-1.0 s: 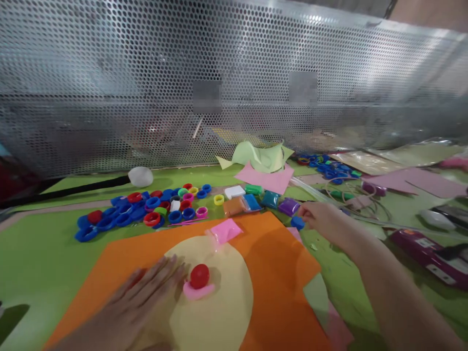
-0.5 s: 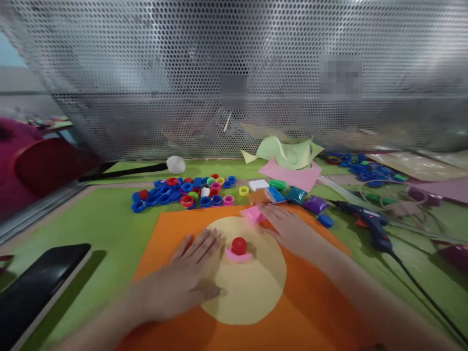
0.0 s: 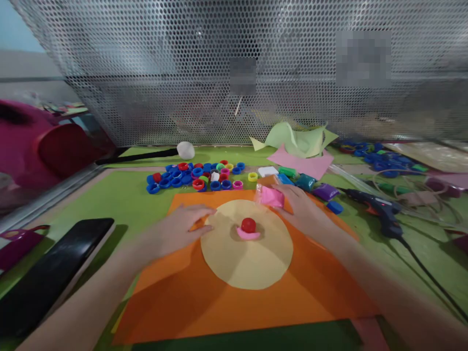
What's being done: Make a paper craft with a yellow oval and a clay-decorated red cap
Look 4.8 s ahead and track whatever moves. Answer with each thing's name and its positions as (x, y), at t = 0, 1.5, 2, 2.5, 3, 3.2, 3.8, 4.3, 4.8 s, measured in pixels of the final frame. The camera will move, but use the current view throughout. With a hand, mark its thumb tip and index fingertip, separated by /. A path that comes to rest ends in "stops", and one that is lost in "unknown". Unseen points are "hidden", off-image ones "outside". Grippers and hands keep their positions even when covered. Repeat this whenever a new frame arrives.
pink clay packet: (271, 197) (245, 233) (252, 222) (255, 218) (251, 231) (250, 233) (247, 239) stops
left hand: (214, 224)/(217, 211) (232, 231)/(227, 248) (208, 205)/(213, 213) (223, 229)/(227, 214) (226, 235)/(232, 219) (231, 238)/(231, 204) (227, 244)/(225, 196) (228, 243)/(225, 196) (229, 245)/(230, 199)
right hand: (274, 205)/(270, 188) (260, 241)/(242, 225) (265, 231)/(253, 212) (268, 232)/(257, 212) (265, 243)/(250, 222) (265, 243)/(248, 225) (266, 246)/(245, 231) stops

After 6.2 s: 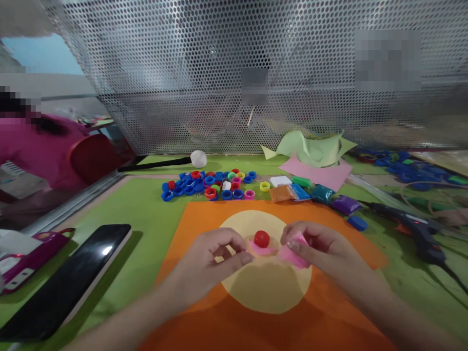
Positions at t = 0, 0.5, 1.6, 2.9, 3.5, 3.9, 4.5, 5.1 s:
pink clay packet: (294, 253) (291, 265) (314, 247) (311, 228) stops
left hand: (251, 255)/(250, 261) (262, 271)/(252, 276) (250, 265)/(253, 282) (260, 277)/(249, 298) (257, 278)/(267, 277) (262, 287)/(267, 290) (265, 287)/(275, 273) (255, 243)/(271, 241)
right hand: (288, 238)/(289, 243) (283, 243)/(292, 258) (307, 217)/(306, 239) (261, 276)/(276, 292) (270, 273)/(275, 285) (269, 277)/(282, 289) (265, 270)/(285, 275) (249, 247)/(268, 247)

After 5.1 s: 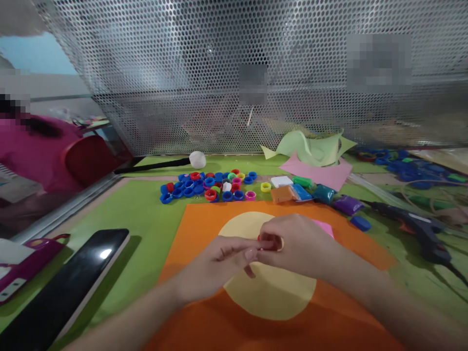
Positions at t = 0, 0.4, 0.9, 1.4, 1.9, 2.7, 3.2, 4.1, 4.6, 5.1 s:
red cap with pink clay snail body: (265, 240) (265, 240) (265, 240) (265, 240) (265, 240) (265, 244) (268, 244) (264, 262) (265, 267) (266, 268)
tiny pink clay piece: (259, 250) (257, 253) (257, 246) (259, 245) (252, 242) (242, 239) (243, 240) (249, 246) (253, 250) (254, 253)
left hand: (260, 249)/(277, 246) (258, 247)/(273, 249) (253, 249)/(263, 251) (253, 248)/(266, 257) (263, 261)/(270, 285) (244, 240)/(243, 225) (246, 243)/(247, 229) (247, 244)/(251, 230) (252, 252)/(260, 248) (254, 253)/(262, 249)
right hand: (253, 251)/(272, 251) (253, 254)/(271, 256) (255, 248)/(268, 247) (255, 249)/(270, 245) (252, 272)/(269, 253) (266, 246)/(261, 229) (270, 245)/(266, 242) (281, 270)/(259, 268) (282, 275)/(260, 271) (284, 275)/(260, 266)

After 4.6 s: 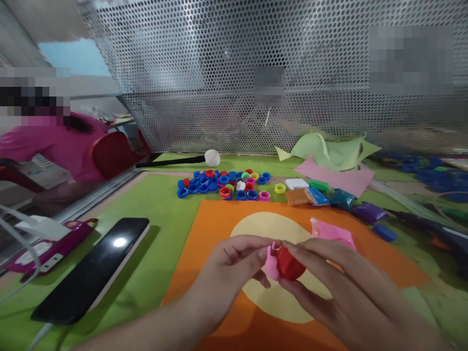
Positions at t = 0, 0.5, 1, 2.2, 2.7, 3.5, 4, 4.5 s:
red cap with pink clay snail body: (287, 263) (289, 264) (293, 261) (288, 262) (285, 264) (284, 265) (300, 251) (285, 242)
tiny pink clay piece: (273, 246) (275, 248) (278, 247) (273, 248) (271, 250) (268, 254) hidden hidden
left hand: (273, 248)/(280, 245) (275, 249)/(284, 246) (262, 251)/(275, 226) (272, 249)/(256, 213) (266, 244)/(259, 219) (250, 224)/(247, 202) (284, 256)/(294, 247) (276, 244)/(272, 245)
right hand: (309, 271)/(280, 267) (311, 271)/(281, 263) (314, 272)/(284, 260) (319, 276)/(283, 271) (319, 277)/(287, 270) (302, 278)/(282, 270) (301, 230)/(286, 227) (319, 218)/(312, 222)

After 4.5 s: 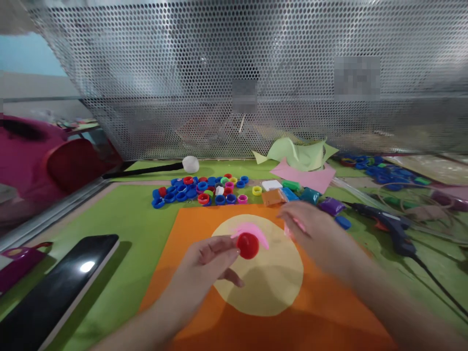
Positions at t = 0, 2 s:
dark blue glue gun: (389, 225) (431, 196)
left hand: (244, 246)/(243, 247) (240, 240)/(240, 237)
right hand: (286, 217)/(282, 220) (399, 190)/(389, 197)

